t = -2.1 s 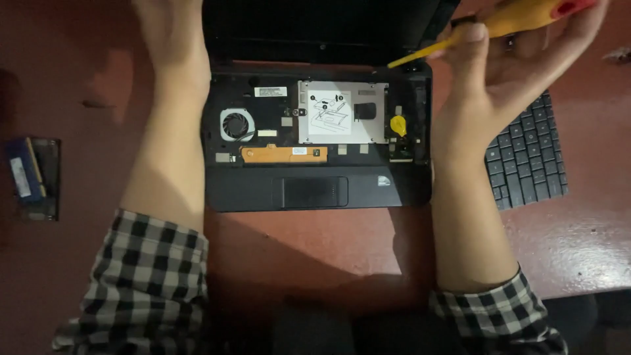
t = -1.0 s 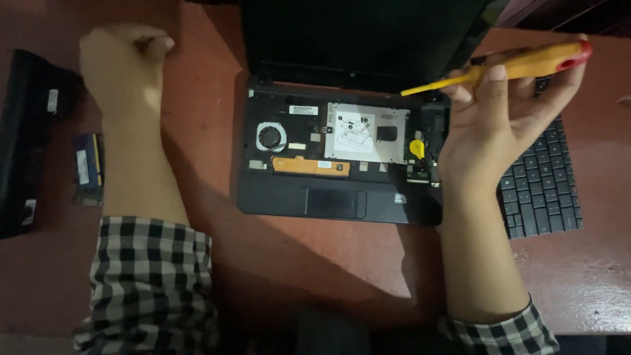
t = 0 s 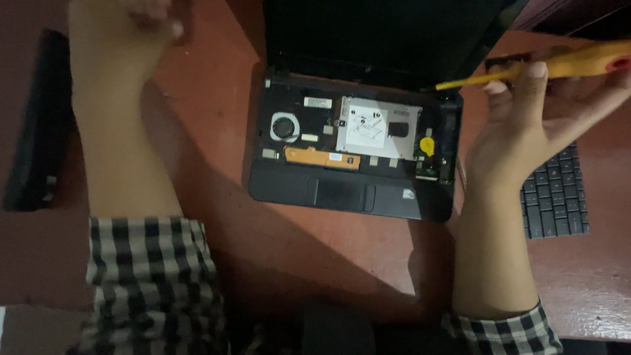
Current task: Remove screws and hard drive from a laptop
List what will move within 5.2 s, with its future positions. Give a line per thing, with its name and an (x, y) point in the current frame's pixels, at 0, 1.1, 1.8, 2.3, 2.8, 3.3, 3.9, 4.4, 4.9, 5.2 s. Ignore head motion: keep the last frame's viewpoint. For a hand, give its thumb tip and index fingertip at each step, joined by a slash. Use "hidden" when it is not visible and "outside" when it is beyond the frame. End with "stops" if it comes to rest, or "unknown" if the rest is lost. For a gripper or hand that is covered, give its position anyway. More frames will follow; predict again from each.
yellow screwdriver with red cap: (542, 68) (468, 126) (462, 133) (466, 137) (458, 127) (461, 143) (469, 138) (476, 139) (480, 132) (484, 137)
left hand: (169, 29)/(162, 14) (286, 60)/(276, 30) (288, 57)/(265, 15) (288, 61)/(266, 22) (287, 62)/(267, 25) (286, 62)/(267, 26) (290, 64)/(269, 28) (294, 63)/(270, 25) (293, 63)/(269, 22) (299, 58)/(262, 11)
right hand: (536, 69)/(628, 65) (449, 118)/(497, 96) (447, 124)/(500, 109) (436, 134)/(516, 116) (436, 137)/(490, 96) (439, 145)/(454, 126) (471, 137)/(484, 119) (491, 128)/(506, 109) (531, 125)/(514, 95) (539, 157)/(535, 113)

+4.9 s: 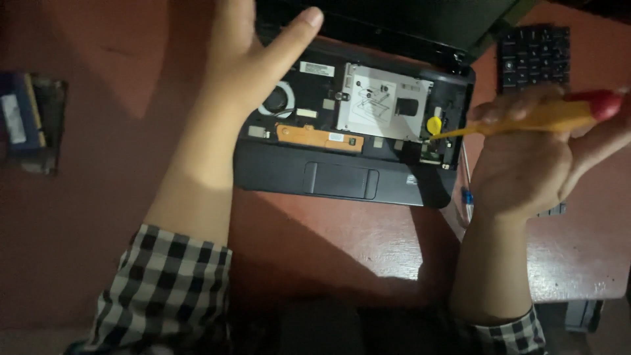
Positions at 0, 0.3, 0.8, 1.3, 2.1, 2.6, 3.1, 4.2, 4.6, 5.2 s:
yellow screwdriver with red cap: (530, 118) (535, 126) (532, 127) (502, 137) (554, 106) (554, 115) (567, 116) (564, 115) (564, 109) (563, 97)
left hand: (312, 12)/outside (316, 5)/outside (336, 14)/outside (349, 24)/outside outside outside outside (379, 2)/outside outside outside
right hand: (591, 115)/(588, 79) (600, 153)/(607, 102) (576, 130)/(584, 94) (499, 133)/(538, 129) (602, 99)/outside (595, 123)/outside (594, 121)/outside (560, 110)/outside (566, 102)/outside (584, 99)/outside

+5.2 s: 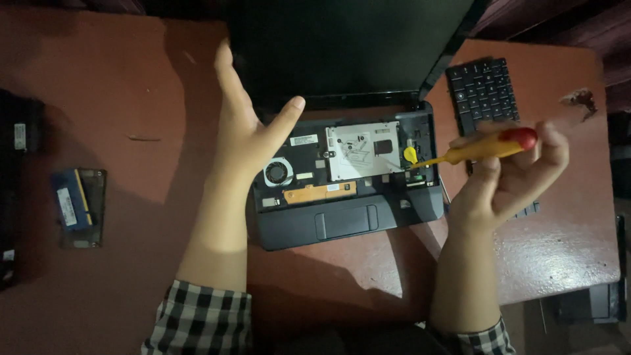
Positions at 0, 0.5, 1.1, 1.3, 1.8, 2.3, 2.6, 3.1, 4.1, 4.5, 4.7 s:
yellow screwdriver with red cap: (475, 151) (475, 159) (481, 162) (472, 165) (471, 163) (471, 166) (486, 163) (495, 152) (384, 144) (381, 146) (377, 146)
tiny screw: hidden hidden (379, 171) (372, 174) hidden hidden hidden hidden (151, 120) stops
left hand: (298, 100)/(231, 38) (297, 95)/(228, 32) (379, 193)/(381, 163) (382, 203)/(388, 172) (317, 142)/(319, 150) (147, 90)/(138, 82) (150, 101)/(152, 99) (152, 104)/(153, 88) (289, 104)/(274, 56) (292, 102)/(269, 57) (297, 103)/(269, 59)
right hand: (492, 149)/(534, 129) (499, 152)/(529, 134) (512, 160)/(565, 149) (502, 163)/(548, 147) (504, 161)/(550, 146) (497, 165)/(554, 154) (508, 162)/(567, 153) (517, 148)/(575, 136) (399, 135)/(433, 119) (399, 136)/(424, 123) (394, 135)/(413, 127)

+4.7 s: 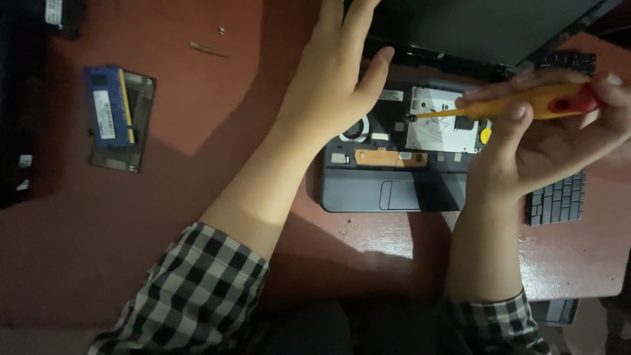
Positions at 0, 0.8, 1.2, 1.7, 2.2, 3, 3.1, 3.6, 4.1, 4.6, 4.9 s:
yellow screwdriver with red cap: (510, 106) (517, 95) (517, 109) (524, 88) (522, 99) (529, 103) (523, 107) (518, 100) (545, 98) (532, 97) (532, 99)
right hand: (529, 98)/(588, 87) (529, 94)/(595, 66) (530, 107)/(589, 73) (561, 83)/(609, 51) (578, 87)/(595, 85) (550, 97)/(610, 72) (535, 104)/(595, 86) (510, 100)/(592, 79) (580, 91)/outside (551, 87)/(621, 69) (556, 83)/(617, 71)

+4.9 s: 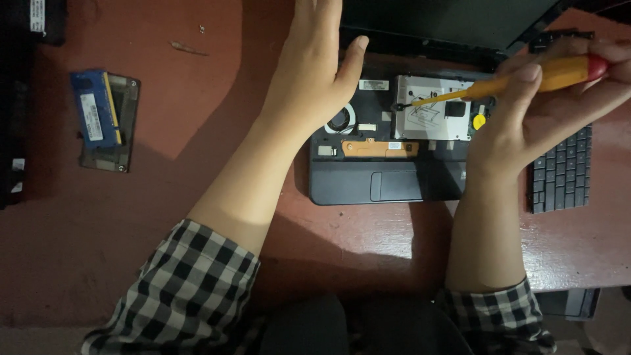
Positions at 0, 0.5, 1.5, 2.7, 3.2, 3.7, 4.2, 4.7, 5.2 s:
yellow screwdriver with red cap: (510, 84) (505, 83) (573, 85) (563, 98) (546, 90) (536, 81) (539, 86) (528, 76) (516, 80)
silver hard drive in caddy: (434, 108) (434, 108) (434, 108) (415, 117) (407, 110) (394, 102) (411, 109) outside outside
left hand: (361, 37)/outside (358, 36)/outside (365, 59)/(387, 24) (375, 112)/(377, 111) (355, 115)/(357, 109) (338, 127)/(343, 100) (386, 92)/(373, 72) outside outside
right hand: (533, 65)/(591, 49) (538, 57)/(608, 53) (618, 79)/outside (604, 88)/(615, 102) (582, 84)/(594, 90) (575, 80)/(581, 81) (578, 74)/(585, 85) (561, 75)/(570, 78) (545, 82)/(556, 80)

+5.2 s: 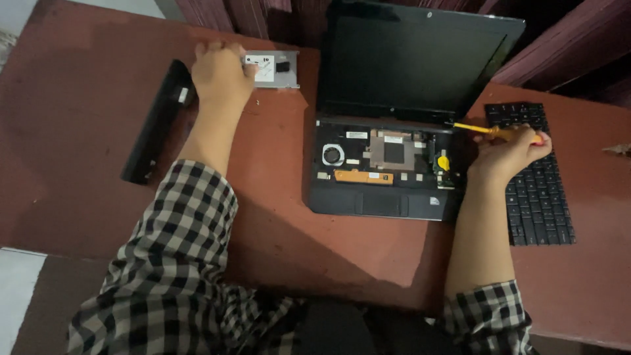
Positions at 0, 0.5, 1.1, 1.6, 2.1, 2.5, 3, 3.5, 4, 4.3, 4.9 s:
yellow screwdriver with red cap: (501, 133) (496, 139) (487, 156) (565, 146) (524, 145) (525, 138) (521, 132) (498, 135) (521, 145) (524, 146) (539, 125)
black laptop: (391, 133) (391, 144) (390, 156) (396, 149) (395, 146) (400, 142) stops
left hand: (254, 64)/(241, 52) (347, 122)/(317, 83) (337, 112)/(309, 96) (326, 78)/(334, 89) (326, 77)/(332, 91) (324, 71)/(332, 66) (322, 71)/(327, 55) (321, 73)/(329, 54) (326, 74)/(330, 54) (329, 75)/(337, 56) (335, 69)/(337, 51)
right hand: (524, 133)/(533, 132) (530, 132)/(525, 135) (515, 135)/(509, 144) (601, 142)/(626, 120) (555, 132)/(570, 121) (557, 127)/(571, 119) (512, 126)/(570, 107) (511, 131)/(521, 119) (550, 138)/(553, 134) (563, 138)/(545, 132) (576, 122)/(577, 101)

